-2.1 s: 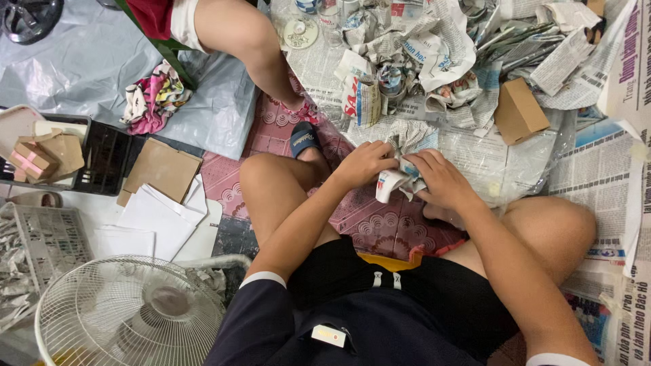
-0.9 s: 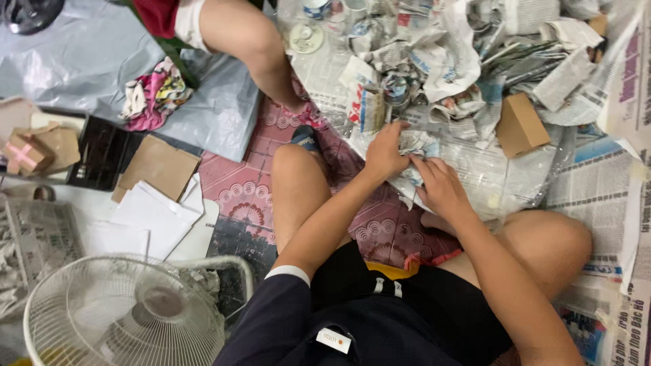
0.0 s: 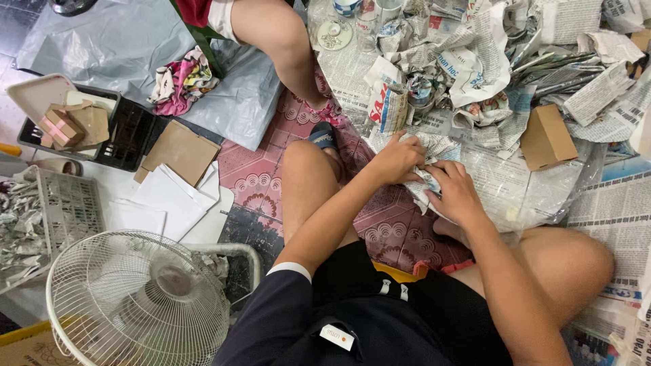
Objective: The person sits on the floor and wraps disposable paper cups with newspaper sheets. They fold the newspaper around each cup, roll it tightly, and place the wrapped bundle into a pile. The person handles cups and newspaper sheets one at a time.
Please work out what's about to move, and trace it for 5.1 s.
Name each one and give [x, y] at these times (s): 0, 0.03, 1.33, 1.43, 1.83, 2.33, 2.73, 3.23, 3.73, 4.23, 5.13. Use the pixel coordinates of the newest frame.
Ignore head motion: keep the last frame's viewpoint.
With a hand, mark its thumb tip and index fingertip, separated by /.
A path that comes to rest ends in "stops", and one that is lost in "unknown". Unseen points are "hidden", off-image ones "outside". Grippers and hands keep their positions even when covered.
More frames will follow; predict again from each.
crumpled newspaper-wrapped bundle: [427, 169] [427, 168] [434, 174] [435, 176] [435, 178] [433, 188] [472, 92] [458, 66] [454, 51] stops
newspaper sheet with red SAIGON masthead: [600, 94] [600, 94] [600, 94] [600, 94] [600, 94] [600, 94] [600, 94] [600, 94] [600, 94] [625, 77] [455, 163]
left hand: [416, 182]/[420, 167] [416, 183]/[419, 169] [416, 176]/[429, 165] [416, 177]/[428, 166] [420, 176]/[427, 165] [453, 152]/[463, 125] [439, 120]/[409, 90] [463, 155]/[475, 122] [467, 174]/[490, 145] [454, 176]/[472, 159] [449, 164]/[444, 157]
right hand: [425, 191]/[426, 168] [425, 191]/[426, 168] [431, 194]/[441, 162] [431, 193]/[441, 162] [433, 189]/[438, 165] [437, 194]/[437, 180] [474, 113]/[484, 103] [455, 85]/[468, 67] [547, 100]/[577, 74] [603, 109]/[625, 96] [445, 180]/[451, 162]

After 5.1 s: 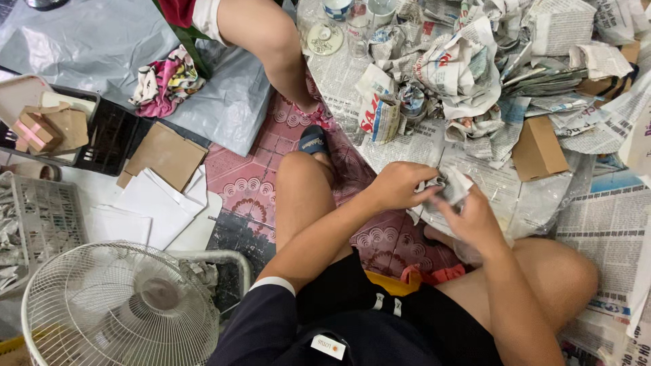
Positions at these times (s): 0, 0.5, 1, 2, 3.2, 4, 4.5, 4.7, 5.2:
newspaper sheet with red SAIGON masthead: [446, 187] [469, 180] [459, 162] [438, 175] [473, 208] [456, 200] [410, 215] [393, 214] [411, 209]
left hand: [439, 189]/[435, 181] [435, 174]/[436, 163] [415, 157]/[411, 141] [402, 133]/[401, 123] [445, 230]/[491, 195] [427, 166]/[424, 170] [411, 152]/[407, 150] [421, 166]/[415, 160] [425, 173]/[426, 157]
right hand: [436, 203]/[442, 184] [481, 189]/[515, 169] [487, 181]/[546, 163] [474, 197]/[468, 187] [490, 180]/[485, 194] [515, 182]/[490, 189] [436, 206]/[438, 197] [424, 194]/[437, 179] [443, 187]/[452, 179]

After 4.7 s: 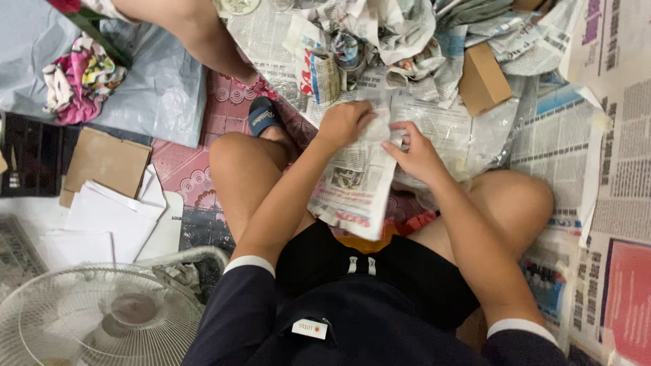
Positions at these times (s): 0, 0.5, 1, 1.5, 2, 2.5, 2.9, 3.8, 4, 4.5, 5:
newspaper sheet with red SAIGON masthead: [356, 175] [374, 165] [389, 171] [391, 186] [401, 184] [397, 183] [392, 180] [377, 188] [377, 187] [368, 172] [369, 181]
tall clear glass with pink trim: outside outside outside outside outside outside [379, 69] [375, 122] [375, 119] [385, 128] [382, 127]
left hand: [375, 119]/[369, 114] [381, 125]/[379, 108] [389, 153]/[391, 119] [400, 162]/[404, 134] [408, 159]/[415, 137] [408, 170]/[412, 134] [406, 167]/[411, 130] [401, 187]/[401, 150] [390, 176]/[396, 159] [390, 140]/[394, 99] [383, 145]/[381, 102]
right hand: [384, 148]/[395, 130] [402, 137]/[410, 126] [417, 134]/[425, 112] [398, 134]/[403, 118] [288, 52]/[282, 22] [292, 5]/outside [404, 81]/[410, 76] [397, 132]/[398, 136] [399, 131]/[398, 136] [418, 127]/[399, 137] [407, 125]/[398, 135]

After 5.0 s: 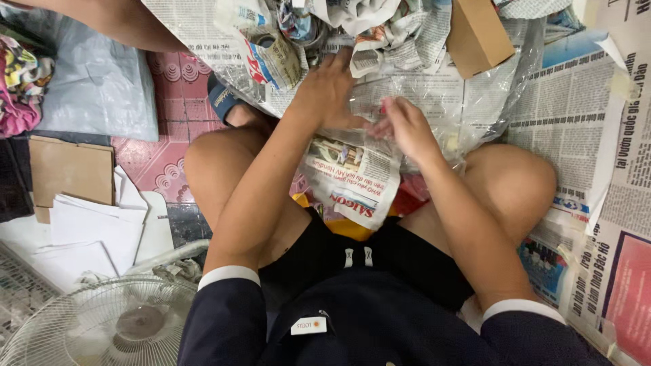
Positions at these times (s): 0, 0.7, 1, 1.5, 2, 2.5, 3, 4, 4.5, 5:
newspaper sheet with red SAIGON masthead: [351, 173] [358, 169] [355, 170] [354, 169] [363, 165] [366, 161] [363, 149] [368, 142] [376, 119] [381, 109]
tall clear glass with pink trim: [358, 104] [368, 104] [367, 106] [368, 100] [376, 98] [368, 98] [369, 92] [369, 118] [374, 102] [381, 103]
left hand: [362, 128]/[353, 72] [354, 123]/[359, 76] [357, 130]/[352, 67] [363, 130]/[363, 71] [366, 127]/[359, 81] [358, 119]/[359, 77] [367, 113]/[358, 73] [357, 140]/[368, 96] [360, 117]/[369, 73] [377, 122]/[375, 70]
right hand: [388, 99]/[379, 109] [393, 107]/[386, 119] [380, 124]/[385, 124] [390, 107]/[375, 119] [400, 106]/[403, 100] [376, 124]/[383, 76] [378, 113]/[384, 79] [374, 143]/[381, 102] [378, 125]/[384, 80] [383, 120]/[386, 85]

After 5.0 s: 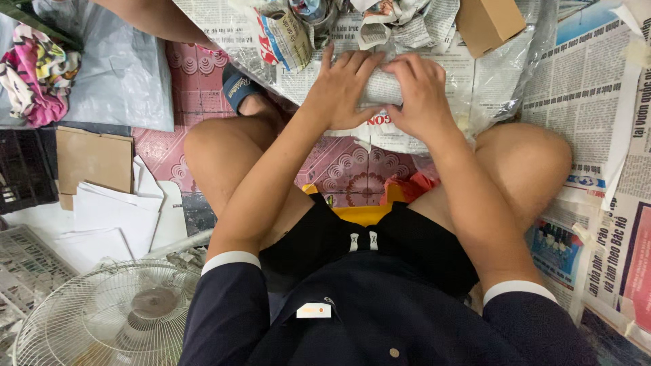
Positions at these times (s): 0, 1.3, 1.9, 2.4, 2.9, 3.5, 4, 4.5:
newspaper sheet with red SAIGON masthead: [380, 94] [377, 121] [378, 84] [373, 89] [371, 93] [369, 81] [408, 78] [383, 79]
tall clear glass with pink trim: [380, 87] [377, 121] [378, 84] [373, 89] [371, 93] [369, 81] [408, 78] [383, 79]
left hand: [377, 108]/[374, 54] [352, 146]/[357, 103] [362, 109]/[364, 62] [371, 116]/[375, 63] [368, 119]/[375, 65] [368, 112]/[370, 52] [406, 110]/[391, 51] [390, 66]/[380, 44]
right hand: [383, 105]/[385, 69] [381, 147]/[381, 99] [389, 86]/[388, 62] [397, 84]/[399, 81] [393, 90]/[397, 86] [403, 109]/[400, 65] [428, 73]/[434, 51] [411, 105]/[418, 61]

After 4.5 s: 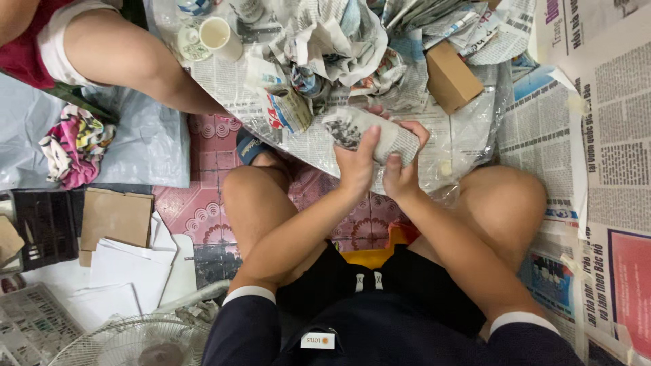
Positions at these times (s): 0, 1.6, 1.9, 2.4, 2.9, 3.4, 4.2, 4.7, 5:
newspaper sheet with red SAIGON masthead: [370, 135] outside outside outside stops
tall clear glass with pink trim: [370, 135] outside outside outside stops
cream-white cup: [219, 39] [219, 39] [219, 39] [223, 40] [240, 51] [237, 56] [368, 126] [354, 125] [342, 131]
small folded newspaper sheet: [463, 25] [463, 25] [463, 25] [463, 25] [463, 25] [463, 25] [463, 25] [462, 14] [479, 45]
left hand: [376, 125]/[367, 109] [338, 117]/[304, 89] [344, 118]/[320, 90] [344, 118]/[325, 89] [338, 115]/[319, 87] [270, 103]/[212, 83] [359, 149]/[368, 107] [344, 138]/[350, 102] [337, 143]/[339, 111]
right hand: [396, 154]/[400, 120] outside outside [245, 55]/[234, 37] [270, 69]/[262, 61] [280, 75]/[272, 53] [502, 29]/[506, 15] [476, 26]/[477, 17] [496, 69]/[505, 53]

